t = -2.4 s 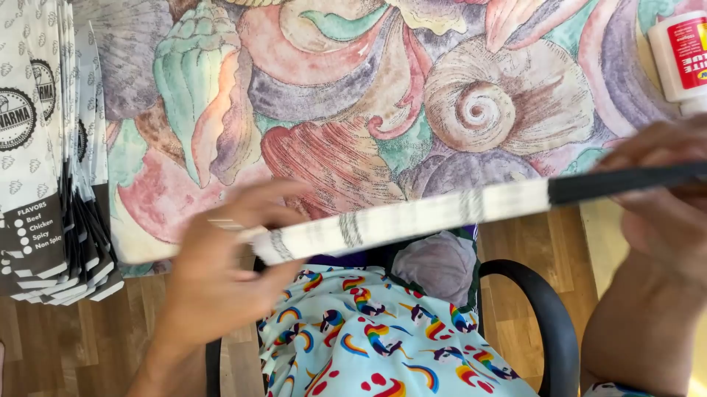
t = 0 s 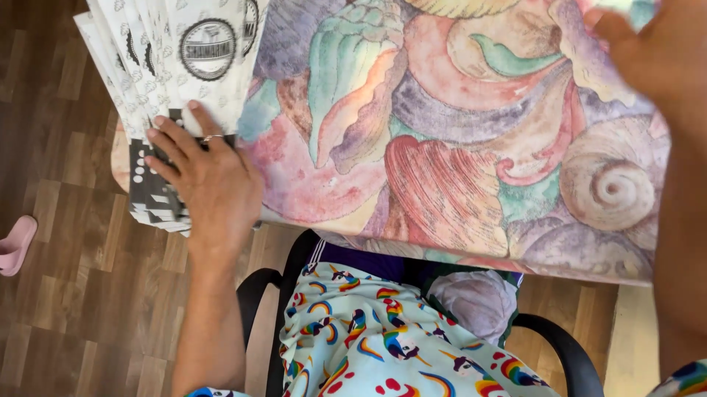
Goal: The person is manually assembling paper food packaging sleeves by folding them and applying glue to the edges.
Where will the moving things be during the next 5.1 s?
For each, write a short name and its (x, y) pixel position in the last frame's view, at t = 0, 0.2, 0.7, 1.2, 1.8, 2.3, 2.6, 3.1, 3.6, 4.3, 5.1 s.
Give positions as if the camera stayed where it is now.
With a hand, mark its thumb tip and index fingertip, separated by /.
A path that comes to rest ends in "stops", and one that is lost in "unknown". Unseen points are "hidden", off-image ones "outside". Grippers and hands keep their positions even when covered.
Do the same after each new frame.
small stack of shawarma sleeves: (215, 66) (283, 68) (348, 88) (332, 97) stops
shawarma paper sleeve: (208, 77) (332, 91) (527, 132) (569, 141) (567, 145) (567, 146) (636, 153) outside stops
shawarma paper sleeve: hidden hidden (398, 73) (370, 85) (370, 85) (370, 85) (378, 84) (558, 133) (548, 144) stops
left hand: (246, 138)/(192, 104) (370, 161)/(311, 113) (408, 187)/(400, 146) (518, 256)/(516, 239) (521, 243)/(521, 243) (500, 238)/(518, 243) (434, 191)/(459, 143) (535, 264)/(556, 234) (506, 261)/(513, 247) (514, 248)/(509, 243) (503, 241)/(507, 240)
right hand: (580, 30)/(623, 20) (512, 131)/(515, 106) (522, 205)/(521, 175) (524, 269)/(537, 247) (541, 248)/(552, 255) (538, 247)/(531, 229) (593, 257)/(597, 233) (599, 257)/(602, 242) (524, 260)/(525, 255) (525, 249)/(533, 258) (522, 245)/(532, 248)

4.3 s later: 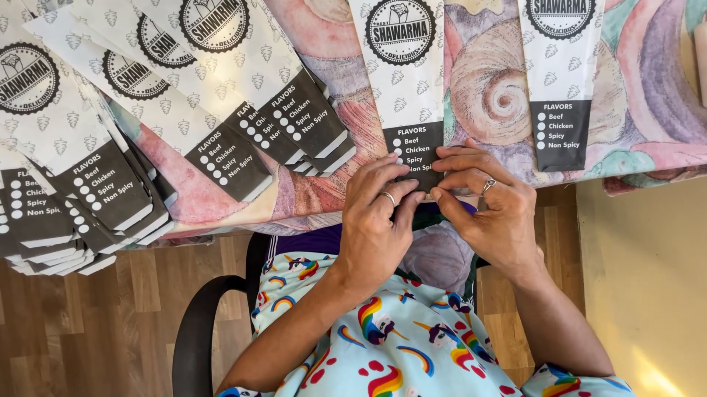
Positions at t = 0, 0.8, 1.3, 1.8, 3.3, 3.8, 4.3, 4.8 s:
shawarma paper sleeve: (560, 51) (560, 51) (560, 51) (572, 52) (587, 53) stops
shawarma paper sleeve: (405, 71) (405, 70) (404, 70) (465, 59) (521, 54) stops
shawarma paper sleeve: (237, 55) (237, 55) (237, 55) (237, 55) (384, 66) (410, 77) (413, 74) (418, 74)
left hand: (423, 185)/(416, 183) (410, 182)/(413, 180) (418, 182)/(415, 168) (463, 173)/(475, 147) (402, 172)/(406, 121) (417, 202)/(417, 192) (418, 188)/(418, 186) (405, 189)/(426, 164)
right hand: (430, 183)/(439, 190) (428, 181)/(436, 180) (435, 179)/(435, 178) (569, 151)/(571, 138) (506, 155)/(508, 136) (428, 208)/(434, 191) (436, 187)/(444, 196) (471, 181)/(455, 182)

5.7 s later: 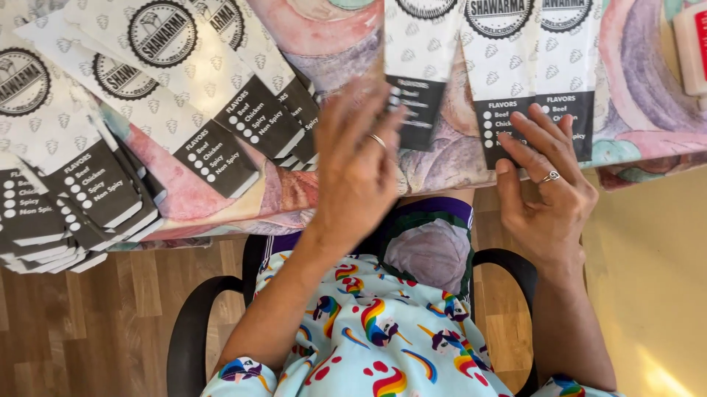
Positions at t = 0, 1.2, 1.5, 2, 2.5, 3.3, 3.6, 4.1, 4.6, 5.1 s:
small stack of shawarma sleeves: (177, 88) (177, 88) (177, 88) (170, 84) (125, 99) (120, 105) stops
shawarma paper sleeve: (420, 33) (435, 58) (443, 58) stops
shawarma paper sleeve: (190, 66) (190, 66) (190, 66) (187, 66) (124, 96) (370, 65) (364, 65) (368, 70) (371, 72) (386, 69)
left hand: (396, 137)/(405, 105) (437, 168)/(442, 143) (437, 164)/(449, 144) (311, 127)/(299, 83) (175, 165)/(138, 117) (366, 160)/(393, 116) (386, 188)/(382, 173) (385, 182)/(385, 185) (379, 182)/(388, 165) (386, 181)/(404, 155)
right hand: (502, 155)/(496, 140) (495, 164)/(500, 149) (498, 160)/(501, 148) (412, 160)/(411, 140) (388, 161)/(382, 146) (439, 158)/(435, 141) (402, 191)/(403, 171) (402, 186)/(406, 184) (422, 173)/(407, 180) (451, 167)/(454, 156)

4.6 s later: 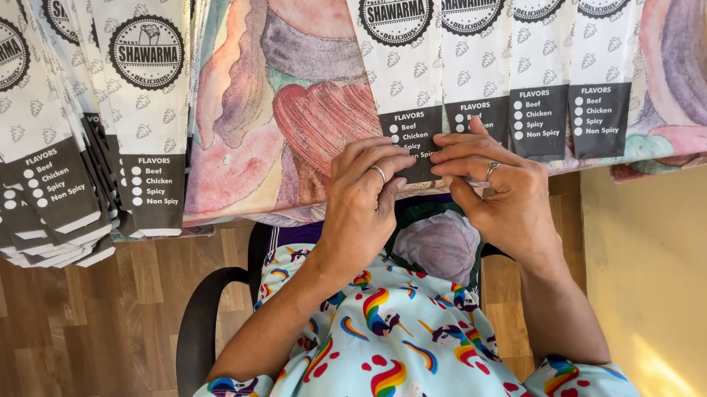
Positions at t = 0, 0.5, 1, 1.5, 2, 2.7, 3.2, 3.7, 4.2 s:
shawarma paper sleeve: (150, 97) (150, 97) (145, 93) (343, 62) (340, 68) (354, 64) stops
shawarma paper sleeve: hidden hidden hidden (272, 36) (268, 45) (268, 74) stops
left hand: (401, 175)/(413, 158) (408, 174)/(429, 147) (209, 148)/(155, 86) (337, 132)/(352, 64) (295, 134)/(298, 87) (365, 196)/(363, 183) (352, 176)/(359, 176) (356, 180)/(375, 160) (280, 186)/(289, 142)
right hand: (449, 167)/(433, 174) (479, 160)/(482, 149) (444, 173)/(445, 148) (447, 171)/(449, 146) (357, 212)/(352, 177) (378, 197)/(384, 187) (383, 176)/(385, 183) (418, 172)/(419, 157) (378, 182)/(375, 161)

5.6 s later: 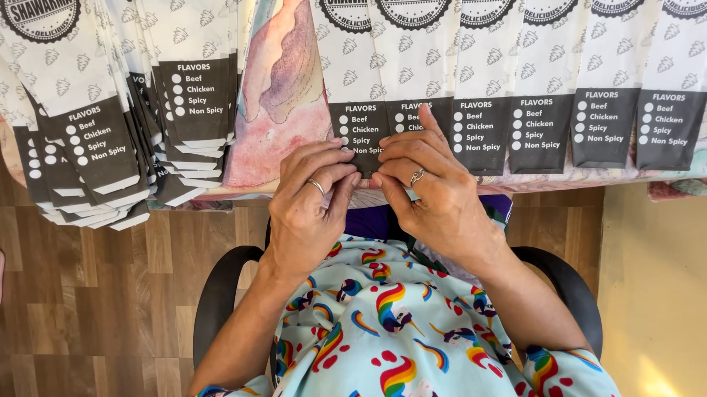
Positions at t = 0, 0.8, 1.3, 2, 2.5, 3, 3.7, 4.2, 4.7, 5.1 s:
small stack of shawarma sleeves: (188, 55) (183, 45) (185, 45) (148, 78) stops
shawarma paper sleeve: (351, 49) (346, 56) (346, 56) (346, 56) (346, 56) (346, 56) (280, 61) (283, 60) stops
shawarma paper sleeve: hidden hidden hidden (66, 52) (280, 53) (295, 52) (293, 57) stops
left hand: (354, 170)/(353, 169) (244, 96)/(185, 61) (207, 111)/(206, 56) (112, 104)/(101, 95) (323, 147)/(286, 105) (320, 139)/(310, 111) (299, 188)/(298, 178) (295, 182)/(297, 179) (295, 168)/(290, 176) (287, 171)/(291, 167)
right hand: (376, 171)/(379, 174) (396, 169)/(379, 171) (395, 170)/(378, 173) (395, 168)/(379, 173) (396, 171)/(375, 172) (390, 175)/(374, 173) (317, 181)/(320, 179) (316, 181)/(320, 177) (319, 167)/(326, 175) (332, 165)/(323, 169)

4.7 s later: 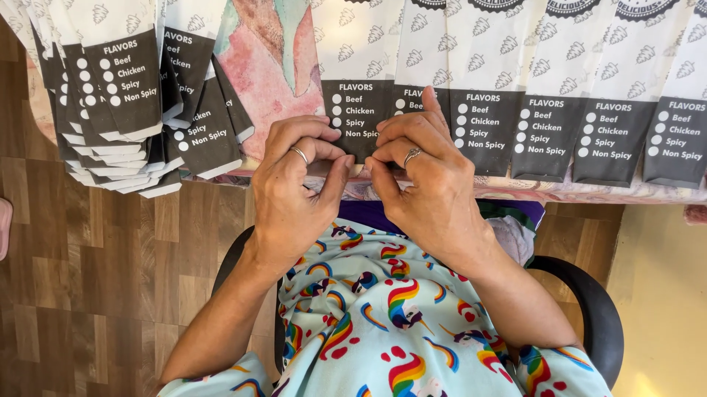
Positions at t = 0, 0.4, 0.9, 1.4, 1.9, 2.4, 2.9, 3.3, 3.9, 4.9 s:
shawarma paper sleeve: (116, 13) (116, 13) (93, 19) (223, 19) (290, 32) (258, 39) (265, 33) (271, 34) (299, 14) (358, 16)
left hand: (345, 150)/(340, 158) (335, 152)/(342, 148) (169, 89)/(116, 43) (224, 95)/(223, 63) (294, 132)/(296, 108) (286, 159)/(282, 147) (283, 167)/(283, 159) (276, 152)/(281, 150) (278, 142)/(292, 136) outside
right hand: (371, 151)/(379, 161) (384, 151)/(375, 154) (388, 153)/(373, 155) (387, 154)/(373, 156) (383, 157)/(356, 155) (329, 163)/(322, 151) (305, 160)/(308, 161) (316, 148)/(317, 159) (340, 154)/(318, 153) outside

